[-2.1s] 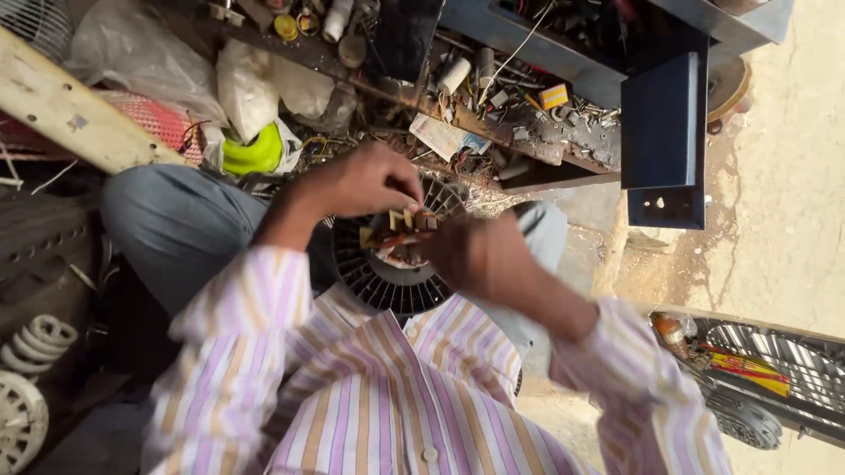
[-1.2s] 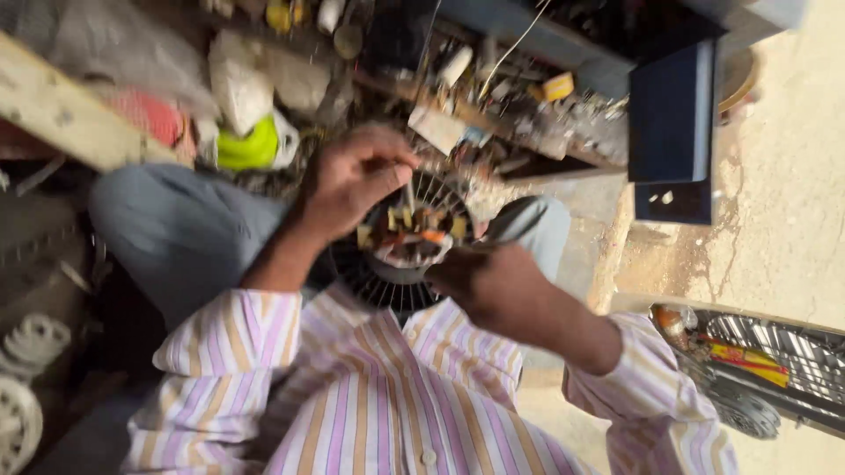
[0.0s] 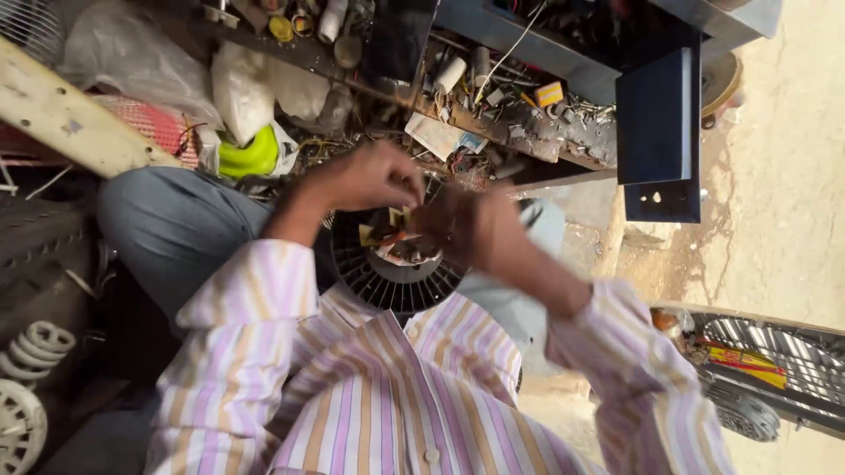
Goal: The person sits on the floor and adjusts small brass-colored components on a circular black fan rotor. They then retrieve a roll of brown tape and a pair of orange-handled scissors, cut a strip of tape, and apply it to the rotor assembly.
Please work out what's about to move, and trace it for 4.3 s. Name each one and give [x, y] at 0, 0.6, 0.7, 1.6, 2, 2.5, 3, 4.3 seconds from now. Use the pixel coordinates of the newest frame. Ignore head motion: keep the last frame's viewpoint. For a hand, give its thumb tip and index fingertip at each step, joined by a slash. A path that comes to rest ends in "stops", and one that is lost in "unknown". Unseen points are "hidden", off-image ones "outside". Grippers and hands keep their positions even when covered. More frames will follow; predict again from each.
motor stator with copper windings and brass-colored tabs: [403, 237] [408, 237] [399, 230] [415, 238] [399, 228] [408, 230] [426, 228] [411, 230]
left hand: [423, 190]/[415, 185] [430, 169]/[416, 165] [414, 196]/[403, 185] [422, 243]/[423, 220] [415, 194]/[401, 187] [428, 175]/[420, 163] [432, 249]/[431, 236] [430, 162]/[419, 162]
right hand: [442, 217]/[447, 212] [437, 171]/[441, 163] [431, 232]/[438, 225] [466, 209]/[467, 205] [437, 233]/[440, 228] [437, 165]/[441, 148] [459, 274]/[461, 263] [450, 162]/[447, 151]

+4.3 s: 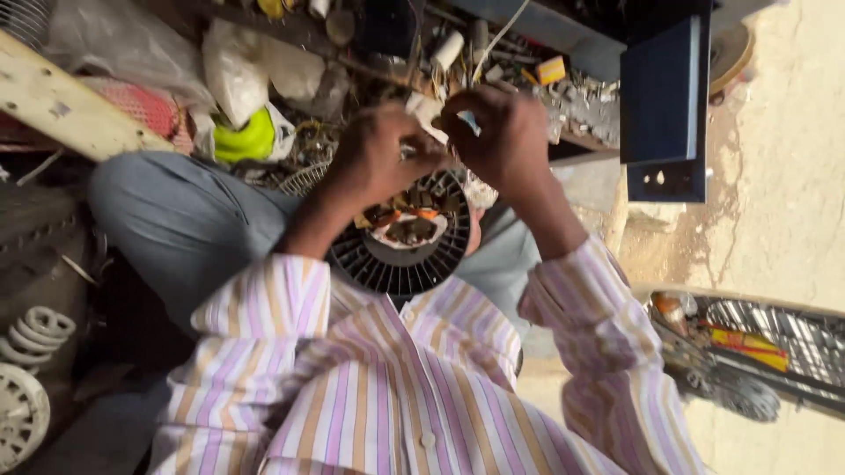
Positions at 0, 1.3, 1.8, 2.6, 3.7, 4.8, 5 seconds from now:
motor stator with copper windings and brass-colored tabs: [407, 222] [407, 226] [423, 214] [408, 222] [414, 225] [405, 229] [404, 225]
left hand: [424, 151]/[413, 152] [422, 166]/[414, 154] [420, 216]/[420, 213] [423, 171]/[414, 156] [417, 226]/[418, 192] [421, 156]/[411, 157] [410, 199]/[409, 193]
right hand: [444, 151]/[441, 139] [437, 149]/[439, 143] [449, 177]/[451, 169] [439, 151]/[442, 137] [461, 199]/[457, 192] [436, 161]/[428, 151] [440, 259]/[444, 260]

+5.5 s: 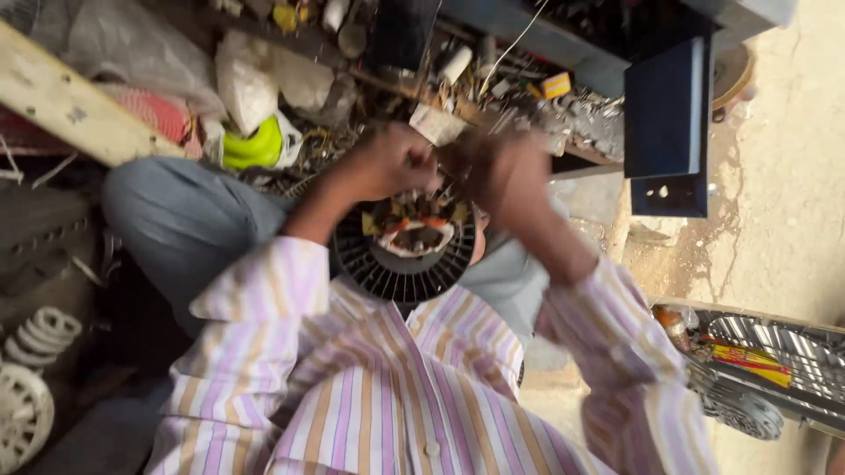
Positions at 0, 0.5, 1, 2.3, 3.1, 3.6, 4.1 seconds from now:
motor stator with copper windings and brass-colored tabs: [415, 227] [428, 221] [429, 216] [439, 219] [427, 211] [423, 215] [437, 200]
left hand: [438, 164]/[418, 157] [442, 178]/[435, 179] [440, 225]/[448, 199] [455, 218]/[440, 217] [428, 227]/[425, 216] [421, 224]/[417, 170] [421, 217]/[420, 179]
right hand: [457, 157]/[451, 157] [454, 150]/[452, 142] [469, 206]/[475, 195] [479, 203]/[475, 195] [465, 195]/[460, 189] [483, 141]/[479, 148] [438, 223]/[435, 175]

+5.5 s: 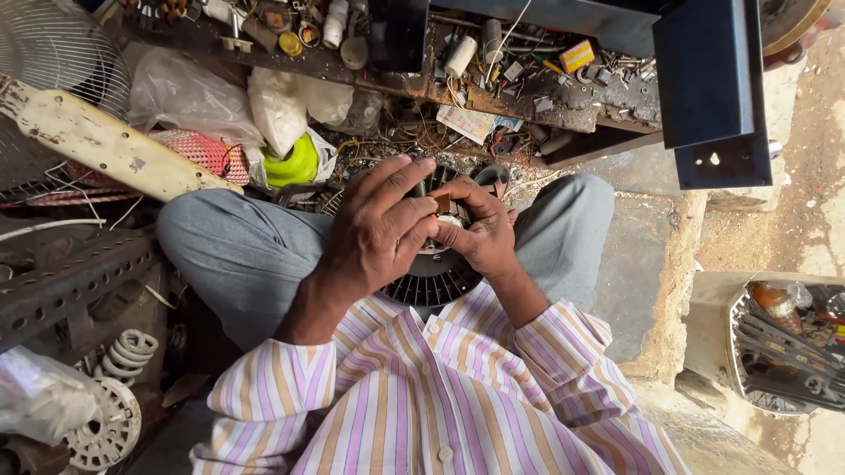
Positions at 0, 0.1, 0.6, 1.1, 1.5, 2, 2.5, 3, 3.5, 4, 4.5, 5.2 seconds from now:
motor stator with copper windings and brass-colored tabs: [438, 219] [438, 217] [421, 215] [424, 220] [420, 226] stops
left hand: [437, 223]/[433, 200] [434, 221]/[431, 201] [430, 230]/[431, 211] [417, 215]/[416, 194] [409, 212]/[406, 188] [406, 253]/[395, 222] [400, 245]/[404, 223] [324, 164]/[318, 143] [338, 164]/[336, 156] [337, 164]/[335, 159] [340, 167]/[335, 160] [311, 147]/[310, 140]
right hand: [431, 230]/[434, 198] [430, 228]/[434, 198] [444, 220]/[446, 199] [443, 222]/[442, 201] [436, 225]/[438, 200] [420, 232]/[422, 201] [428, 239]/[433, 198] [511, 127]/[500, 116] [452, 134]/[453, 122] [373, 169]/[388, 162] [419, 157]/[428, 133] [461, 129]/[461, 120]

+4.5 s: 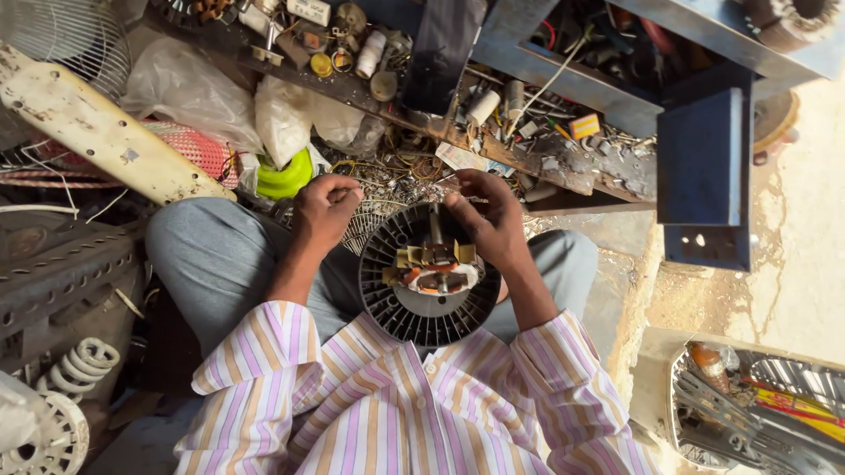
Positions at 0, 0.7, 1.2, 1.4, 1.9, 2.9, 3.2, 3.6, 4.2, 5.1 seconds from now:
motor stator with copper windings and brass-colored tabs: [434, 269] [434, 269] [434, 269] [434, 269] [444, 265] [441, 260] [440, 256] [448, 67] [482, 45] [571, 151]
black ribbed plastic spool: [429, 281] [429, 281] [429, 281] [429, 281] [429, 281] [434, 274] [429, 278] [459, 224] [507, 226] [668, 334]
left hand: [359, 194]/[354, 186] [335, 171]/[332, 163] [292, 157]/[277, 147] [315, 174]/[303, 160] [436, 272]/[437, 252] [440, 276]/[432, 230] [438, 266]/[435, 221] [463, 63]/outside [513, 19]/outside [569, 155]/[589, 123]
right hand: [449, 201]/[457, 178] [494, 182]/[493, 172] [420, 187]/[440, 198] [465, 192]/[462, 187] [475, 269]/[474, 257] [499, 267]/[481, 267] [492, 263]/[468, 253] [522, 222]/[498, 216] [585, 239]/[559, 226] [760, 387]/[724, 349]

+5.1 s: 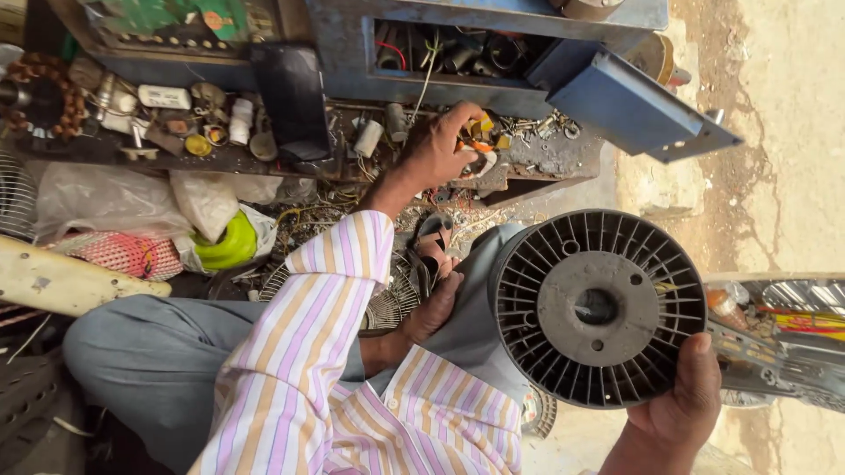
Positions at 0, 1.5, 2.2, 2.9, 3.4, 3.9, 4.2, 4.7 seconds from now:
motor stator with copper windings and brass-colored tabs: [478, 145] [447, 168] stops
black ribbed plastic spool: [598, 309] hidden outside [769, 86] [791, 171] [598, 292] [538, 416] [522, 422]
left hand: [471, 152]/[476, 116] [339, 303]/[318, 276] [333, 307]/[320, 286] [327, 328]/[315, 308] [321, 340]/[316, 316] [323, 345]/[322, 320] [358, 355]/[363, 327] [336, 396]/[337, 367]

